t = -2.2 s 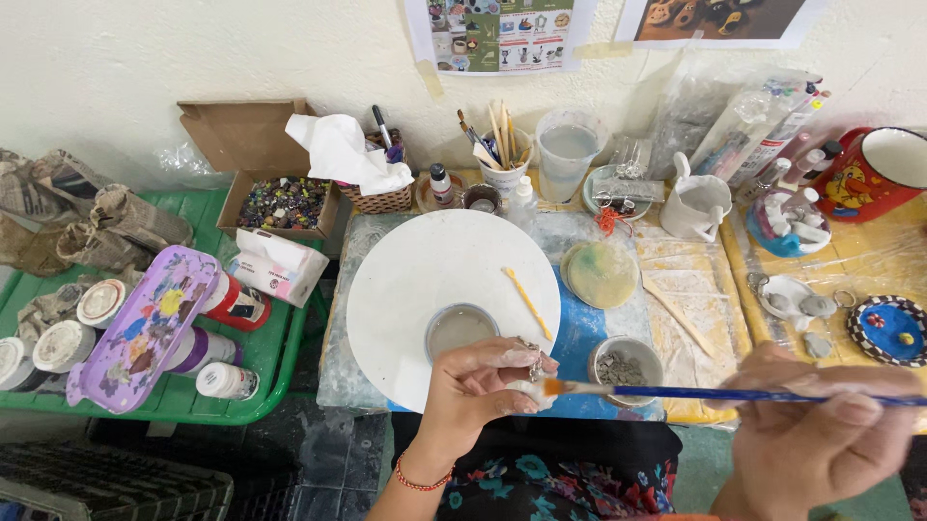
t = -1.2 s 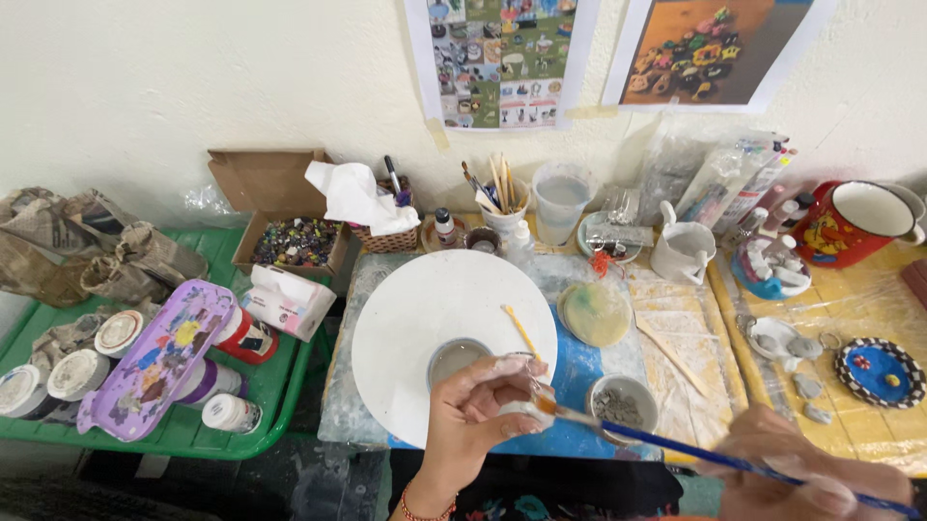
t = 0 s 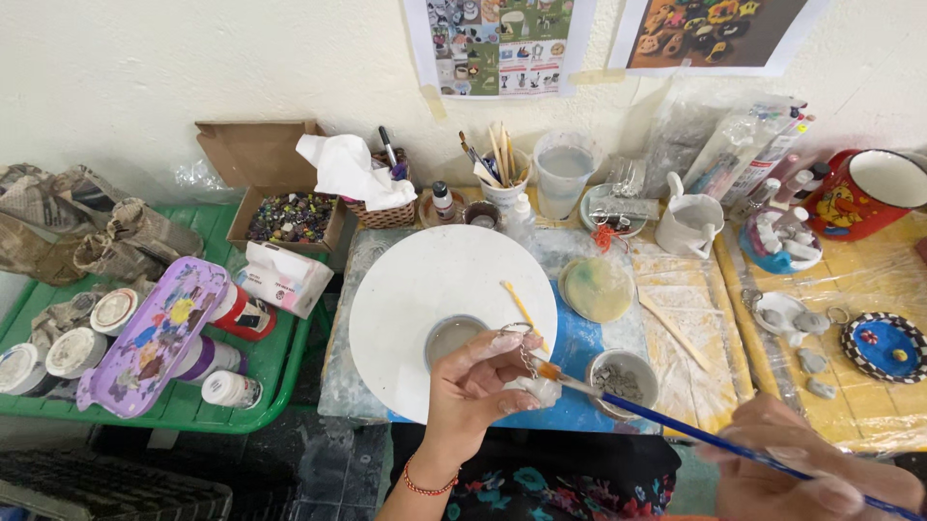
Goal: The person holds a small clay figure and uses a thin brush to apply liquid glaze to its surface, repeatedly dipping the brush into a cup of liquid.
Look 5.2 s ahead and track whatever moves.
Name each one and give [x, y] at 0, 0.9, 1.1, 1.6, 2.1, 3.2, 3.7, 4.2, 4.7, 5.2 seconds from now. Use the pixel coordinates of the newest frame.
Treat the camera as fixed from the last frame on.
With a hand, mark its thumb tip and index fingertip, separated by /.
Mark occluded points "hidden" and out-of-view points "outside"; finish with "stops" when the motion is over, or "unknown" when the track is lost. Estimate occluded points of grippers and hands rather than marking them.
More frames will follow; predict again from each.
small gray clay figure with keyring: [537, 386] [526, 369] [524, 366] [521, 379] [520, 385] [519, 379] [520, 378] [527, 368] stops
blue-handled paintbrush: [717, 440] [682, 470] [660, 465] [713, 456] [727, 432] [728, 420] [722, 451] [703, 454] [731, 426] [651, 479]
left hand: [530, 403]/[516, 340] [516, 394]/[507, 330] [516, 395]/[507, 328] [510, 404]/[512, 339] [503, 400]/[514, 343] [500, 391]/[511, 341] [500, 389]/[513, 341] [505, 373]/[521, 331] stops
right hand: [754, 466]/[731, 445] [706, 489]/[733, 478] [702, 500]/[719, 479] [793, 465]/[763, 449] [872, 454]/[807, 426] [875, 475]/[806, 443] [876, 506]/[786, 468] [831, 484]/[767, 460] [820, 489]/[792, 456] outside/[692, 491]

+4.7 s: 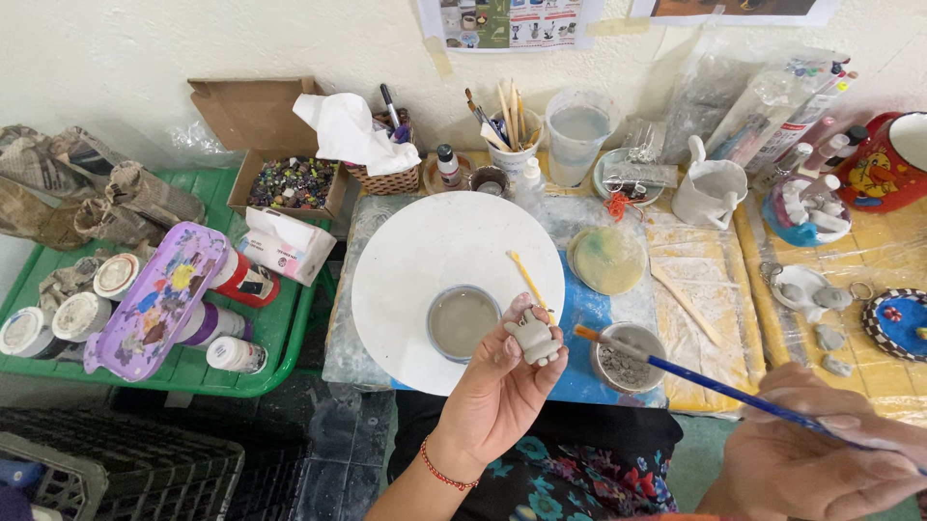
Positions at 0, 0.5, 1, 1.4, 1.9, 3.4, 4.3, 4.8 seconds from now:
blue-handled paintbrush: [746, 398] [659, 448] [648, 451] [647, 454] [646, 457] [689, 452] [676, 461] [688, 452]
right hand: [838, 464]/[809, 429] [696, 491]/[701, 460] [672, 482]/[691, 466] [663, 479]/[679, 463] [684, 496]/[701, 470] [767, 506]/[739, 471] [728, 510]/[728, 474] [752, 513]/[733, 480]

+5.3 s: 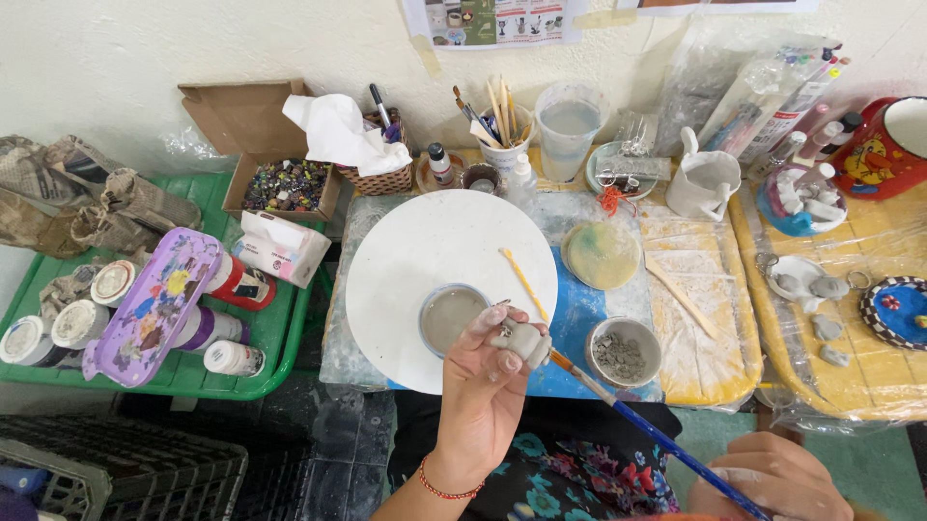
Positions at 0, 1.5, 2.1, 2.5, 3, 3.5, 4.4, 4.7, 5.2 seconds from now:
small gray clay figure with keyring: [524, 343] [532, 351] [547, 365] [565, 404] [572, 390] [579, 378] [576, 373] [576, 396] [577, 406]
blue-handled paintbrush: [674, 449] [691, 434] [654, 400] [624, 386] [624, 386] [583, 406] [627, 360] [642, 430] [630, 445]
left hand: [513, 361]/[508, 316] [517, 369]/[512, 321] [544, 391]/[518, 338] [556, 435]/[542, 378] [568, 417]/[555, 364] [564, 414]/[556, 348] [535, 393]/[526, 336] [546, 425]/[528, 329] [567, 436]/[545, 348]
right hand: [746, 497]/[738, 467] [755, 489]/[741, 463] [565, 414]/[620, 358] [557, 429]/[578, 360] [567, 412]/[583, 364] [613, 376]/[562, 369] [599, 376]/[577, 356] [604, 373]/[572, 377] [604, 376]/[555, 372]

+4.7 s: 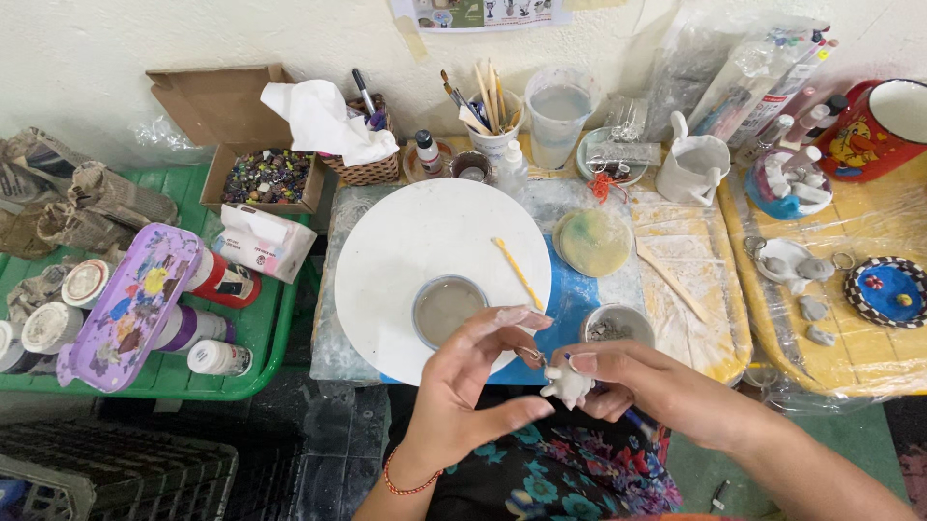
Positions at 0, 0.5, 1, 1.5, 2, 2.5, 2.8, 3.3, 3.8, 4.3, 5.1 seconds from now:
small gray clay figure with keyring: [568, 382] [568, 392] [554, 365] [545, 372] [546, 371] [418, 332] [423, 346] [435, 348] [518, 384] [513, 389] [516, 380]
blue-handled paintbrush: [632, 414] [621, 428] [570, 356] [635, 392] [635, 398] [648, 362] [559, 328] [558, 324] [683, 372] [702, 439] [700, 442]
left hand: [539, 412]/[519, 316] [559, 422]/[537, 335] [545, 387]/[514, 316] [541, 394]/[505, 331] [541, 391]/[495, 306] [414, 350]/[380, 302] [427, 364]/[385, 318] [436, 365]/[409, 329] [508, 401]/[472, 315] [507, 407]/[463, 328] [512, 399]/[466, 325]
right hand: [594, 359]/[562, 364] [594, 361]/[546, 359] [577, 370]/[549, 340] [559, 397]/[568, 344] [559, 395]/[571, 349] [721, 384]/[661, 350] [586, 321]/[563, 325] [578, 309]/[559, 319] [758, 347]/[721, 352] [768, 445]/[748, 424] [737, 434]/[747, 426]

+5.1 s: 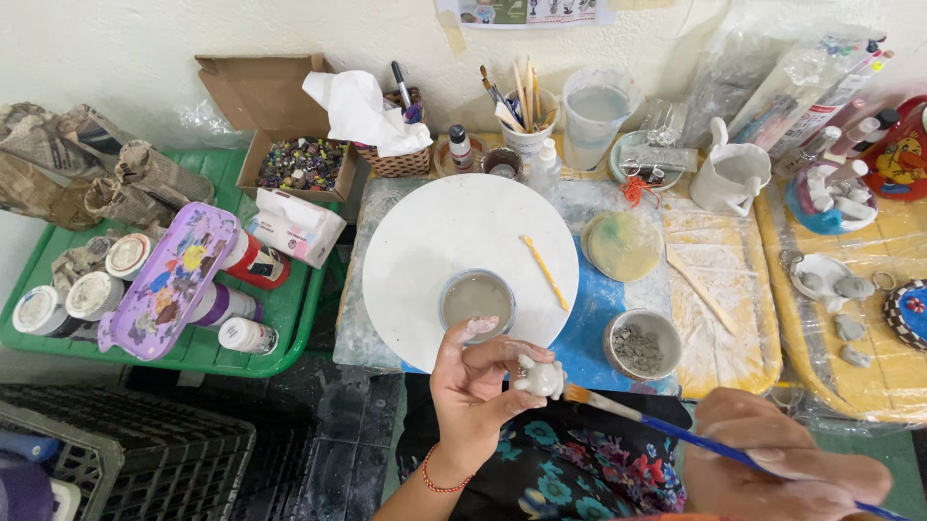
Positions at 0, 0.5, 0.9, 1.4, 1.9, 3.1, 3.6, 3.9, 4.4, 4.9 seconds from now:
small gray clay figure with keyring: [542, 378] [540, 371] [539, 366] [540, 362] [553, 366] [558, 374] [554, 372] [555, 372] [540, 388] [536, 402]
blue-handled paintbrush: [731, 454] [688, 464] [679, 453] [708, 457] [744, 414] [747, 424] [739, 453] [723, 466] [757, 444] [758, 440]
left hand: [537, 396]/[493, 318] [544, 391]/[497, 312] [541, 388]/[502, 309] [546, 386]/[507, 307] [544, 385]/[513, 319] [550, 388]/[514, 337] [545, 387]/[510, 338] [544, 384]/[513, 335] [524, 398]/[508, 329] [512, 410]/[518, 338]
right hand: [772, 449]/[783, 441] [723, 472]/[721, 439] [700, 461]/[743, 446] [690, 466]/[765, 459] [820, 420]/[772, 399] [864, 459]/[809, 405] [800, 454]/[793, 434] [736, 460]/[748, 437] [835, 434]/[810, 412] [846, 449]/[799, 422]

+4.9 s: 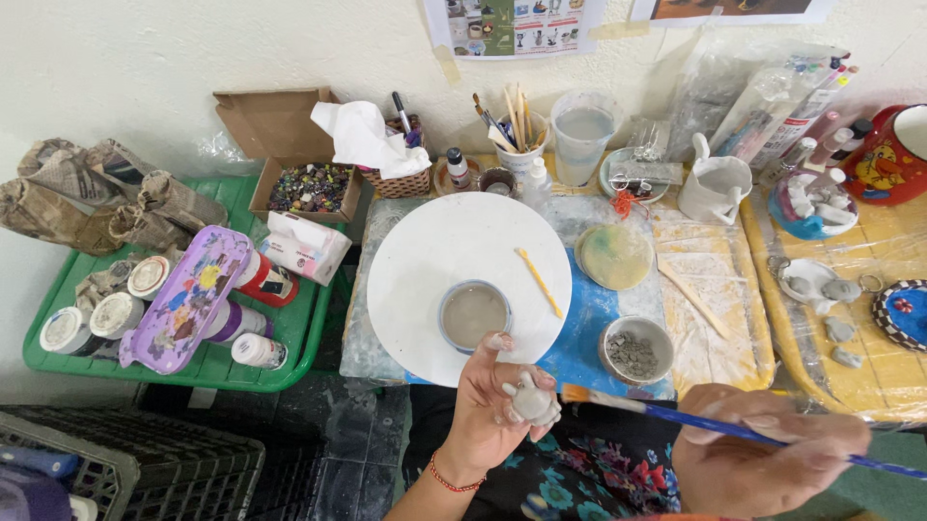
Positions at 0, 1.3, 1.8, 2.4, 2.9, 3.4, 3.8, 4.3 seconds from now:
small gray clay figure with keyring: [532, 402] [521, 384] [528, 381] [526, 358] [528, 358] [536, 367] stops
blue-handled paintbrush: [742, 431] [730, 440] [723, 448] [701, 454] [714, 414] [715, 422] [736, 428] [750, 399]
left hand: [508, 410]/[513, 343] [504, 397]/[499, 333] [518, 396]/[499, 339] [517, 373]/[497, 324] [509, 369]/[512, 323] [516, 373]/[523, 326] [523, 373]/[534, 328] [519, 368]/[536, 336]
right hand: [820, 434]/[782, 414] [746, 429]/[789, 431] [746, 426]/[763, 425] [740, 452]/[715, 415] [769, 412]/[742, 399] [770, 417]/[753, 400] [805, 439]/[777, 405] [813, 407]/[780, 389]

